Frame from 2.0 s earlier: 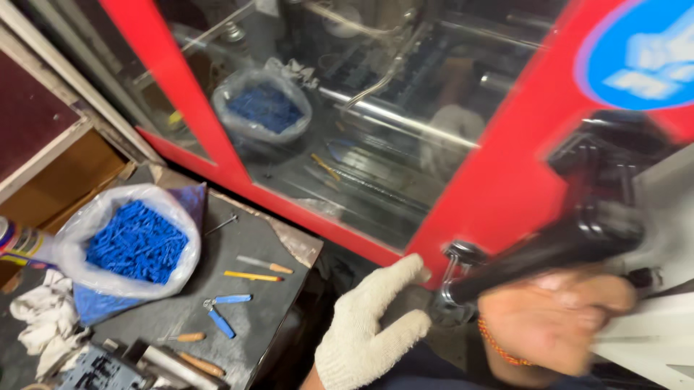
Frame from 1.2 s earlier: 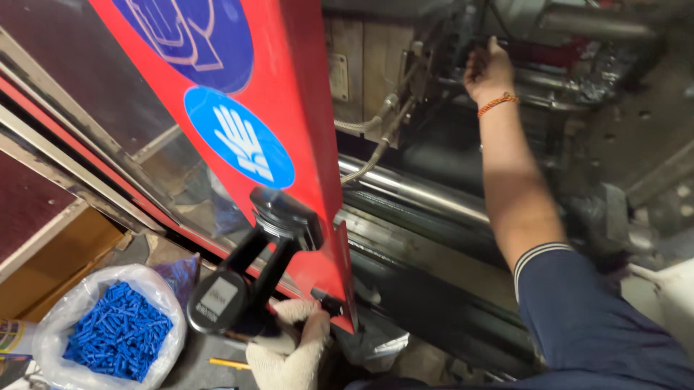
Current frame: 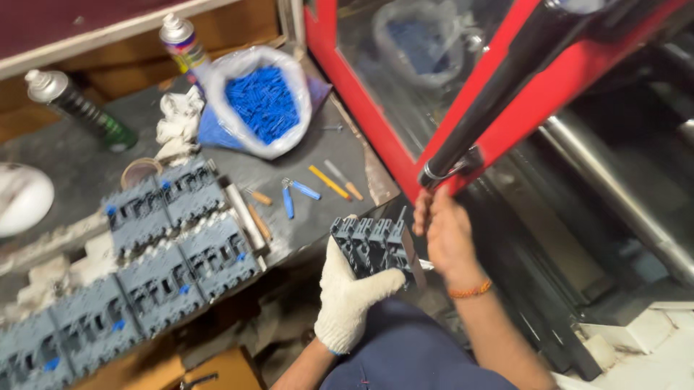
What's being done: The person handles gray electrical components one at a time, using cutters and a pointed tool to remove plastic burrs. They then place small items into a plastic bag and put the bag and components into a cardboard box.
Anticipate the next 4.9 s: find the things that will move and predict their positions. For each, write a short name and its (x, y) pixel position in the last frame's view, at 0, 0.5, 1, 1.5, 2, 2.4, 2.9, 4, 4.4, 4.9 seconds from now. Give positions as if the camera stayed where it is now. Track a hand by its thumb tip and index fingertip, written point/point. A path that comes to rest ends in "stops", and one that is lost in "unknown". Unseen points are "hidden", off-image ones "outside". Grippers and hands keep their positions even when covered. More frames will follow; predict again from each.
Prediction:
red sliding machine door with window: (445, 76) (424, 124) (523, 196) (559, 229) (492, 194) stops
gray plastic electrical housing: (374, 249) (340, 298) (360, 303) (372, 313) (319, 297) (285, 254) (283, 228) (277, 248) (303, 210) (307, 196)
blue-handled cutters: (295, 193) (295, 193) (295, 193) (295, 193) (295, 193) (295, 193) (295, 193) (293, 197) (340, 238) (329, 231)
left hand: (401, 277)/(367, 223) (362, 316)/(336, 281) (379, 323)/(356, 288) (390, 340)/(369, 293) (337, 320)/(307, 272) (301, 273)/(251, 229) (272, 235)/(235, 191) (240, 246)/(256, 235) (304, 193)/(290, 201) (328, 181)/(307, 186)
right hand: (444, 189)/(422, 200) (443, 172)/(425, 183) (573, 332)/(538, 344) outside (498, 379)/(462, 349) (366, 244)/(361, 251) (318, 212)/(305, 213) (292, 204)/(298, 195) (334, 247)/(332, 234) (332, 239)/(328, 208)

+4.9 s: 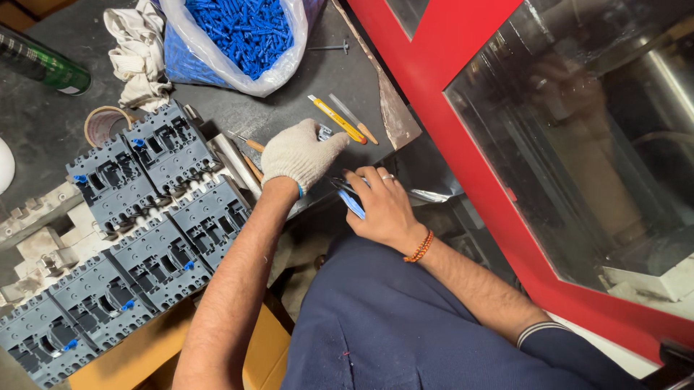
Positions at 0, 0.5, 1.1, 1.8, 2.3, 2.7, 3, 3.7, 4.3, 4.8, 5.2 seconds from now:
gray plastic electrical housing: (320, 157) (320, 157) (317, 157) (316, 152) (312, 151) (309, 151) (311, 150) (296, 175) (270, 215) (263, 218) (256, 229)
blue-handled cutters: (349, 197) (346, 194) (374, 195) (351, 185) (346, 185) (343, 182) (341, 177) (415, 183) (335, 248) (304, 258) (337, 211)
left hand: (346, 138)/(317, 142) (339, 143)/(319, 104) (332, 168)/(314, 135) (329, 150)/(312, 148) (327, 150)/(310, 146) (326, 148)/(309, 147) (328, 147)/(309, 145) (311, 174)/(294, 151) (253, 216)/(249, 196) (267, 234)/(244, 205) (240, 241)/(235, 218)
right hand: (354, 209)/(347, 172) (352, 204)/(345, 173) (366, 214)/(374, 181) (349, 204)/(353, 162) (346, 201)/(344, 165) (344, 197)/(344, 162) (340, 193)/(341, 159) (414, 171)/(410, 171) (354, 255)/(347, 206) (334, 250)/(326, 206) (351, 219)/(353, 178)

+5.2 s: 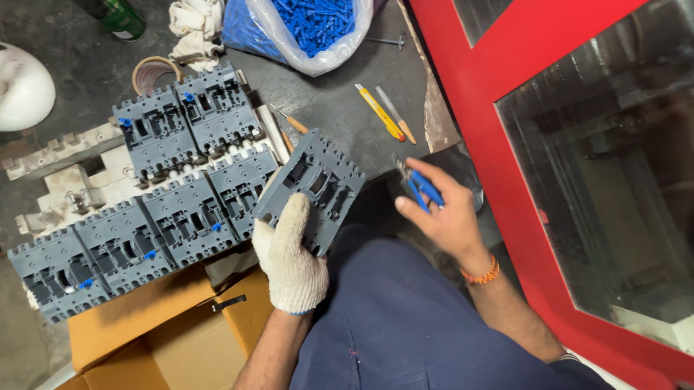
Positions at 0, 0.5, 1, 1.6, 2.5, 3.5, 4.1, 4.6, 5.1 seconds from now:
gray plastic electrical housing: (312, 192) (320, 213) (346, 211) (378, 147) (370, 147) (365, 141) (382, 153) (390, 154) (369, 148)
blue-handled cutters: (419, 185) (333, 128) (331, 114) stops
small file with wooden handle: (396, 115) (396, 115) (401, 106) (394, 186) (384, 175) (387, 213) (408, 197) (402, 202) (386, 190)
left hand: (297, 200)/(291, 177) (315, 230)/(305, 209) (336, 210)/(332, 192) (401, 145)/(383, 138) (399, 140)/(381, 138) (393, 134)/(375, 132) (374, 168)/(371, 126) (391, 153)/(397, 116) (390, 146)/(371, 128)
right hand: (397, 205)/(406, 166) (336, 134)/(346, 108) (408, 118)/(410, 121) (400, 192)/(403, 212) (385, 176)/(389, 198) (390, 216)/(397, 233) (411, 203)/(415, 222) (404, 208)/(409, 227) (389, 198)/(394, 216)

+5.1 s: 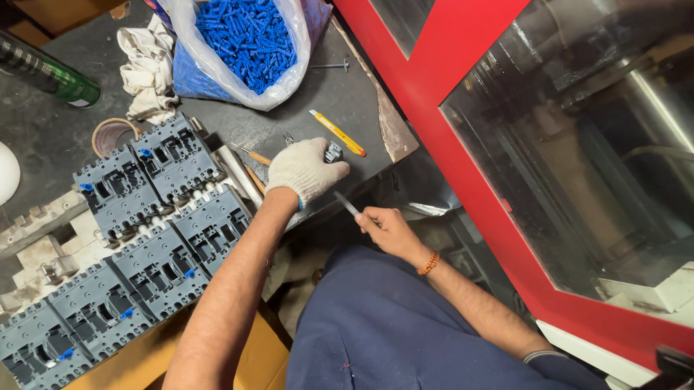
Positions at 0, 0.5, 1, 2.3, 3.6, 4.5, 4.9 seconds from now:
gray plastic electrical housing: (325, 173) (324, 159) (320, 159) (298, 213) (191, 297) outside outside
small file with wooden handle: (351, 209) hidden hidden (365, 132) (328, 148) stops
yellow utility knife: (338, 133) (338, 133) (338, 133) (338, 133) (251, 200) (195, 308) (196, 317)
left hand: (344, 168)/(325, 155) (341, 165)/(326, 160) (334, 166)/(323, 160) (298, 204)/(277, 176) (104, 374)/(144, 305) outside/(92, 382) outside/(93, 386)
right hand: (359, 215)/(368, 231) (330, 188)/(341, 206) (327, 189)/(338, 206) (369, 143)/(372, 146) (226, 231)/(230, 235) (168, 346)/(151, 341) (176, 346)/(171, 337)

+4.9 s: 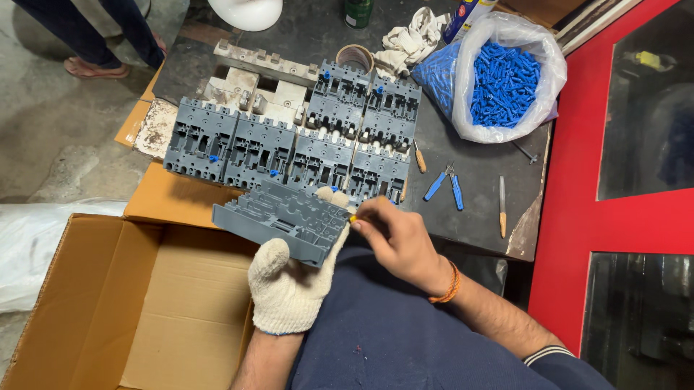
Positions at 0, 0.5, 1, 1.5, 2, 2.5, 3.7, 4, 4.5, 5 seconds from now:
gray plastic electrical housing: (282, 220) (282, 219) (281, 218) (276, 220) (311, 248) (317, 264) (310, 228) (292, 231) (305, 249) (313, 256)
yellow utility knife: (357, 219) (367, 219) (366, 219) (367, 223) (359, 223) (332, 241) (380, 229) (341, 252) (333, 252) (341, 260)
left hand: (275, 245)/(304, 193) (276, 240)/(303, 192) (275, 240)/(303, 193) (265, 238)/(291, 188) (270, 221)/(335, 222) (289, 227)/(333, 240) (283, 243)/(331, 213) (323, 285)/(315, 219) (339, 295)/(318, 245) (344, 300)/(319, 238)
right hand: (357, 225)/(361, 217) (357, 223)/(361, 213) (357, 223)/(363, 214) (366, 228)/(366, 216) (377, 229)/(359, 216) (354, 244)/(336, 237) (391, 240)/(379, 226) (361, 265)/(358, 250) (348, 268)/(351, 257) (357, 272)/(359, 261)

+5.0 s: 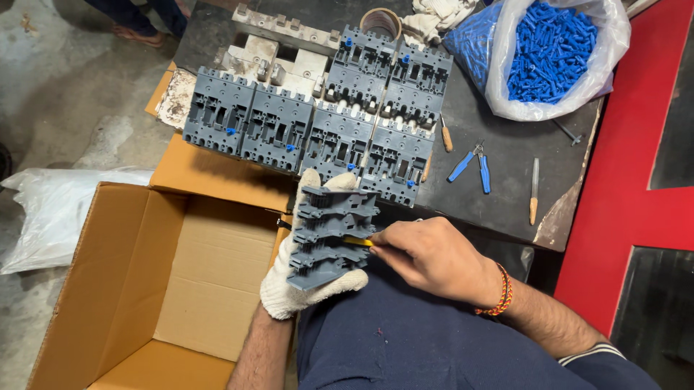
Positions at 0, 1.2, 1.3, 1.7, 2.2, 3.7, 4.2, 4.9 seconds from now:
gray plastic electrical housing: (332, 236) (352, 206) (351, 212) (337, 195) (344, 196) (423, 191) (411, 198) (424, 175)
yellow utility knife: (360, 242) (434, 192) (424, 192) (415, 200) (399, 216) (541, 180) (541, 180) hidden
left hand: (362, 282)/(338, 218) (304, 229)/(322, 171) (334, 228)/(341, 179) (324, 212)/(312, 179) (332, 218)/(321, 187) (409, 190)/(413, 167) (403, 190)/(401, 176) (419, 176)/(417, 155)
right hand: (377, 255)/(379, 243) (398, 199)/(394, 198) (395, 201)/(392, 203) (414, 207)/(404, 197) (403, 218)/(396, 209) (480, 194)/(457, 183) (561, 68)/(564, 62) (533, 138)/(525, 140)

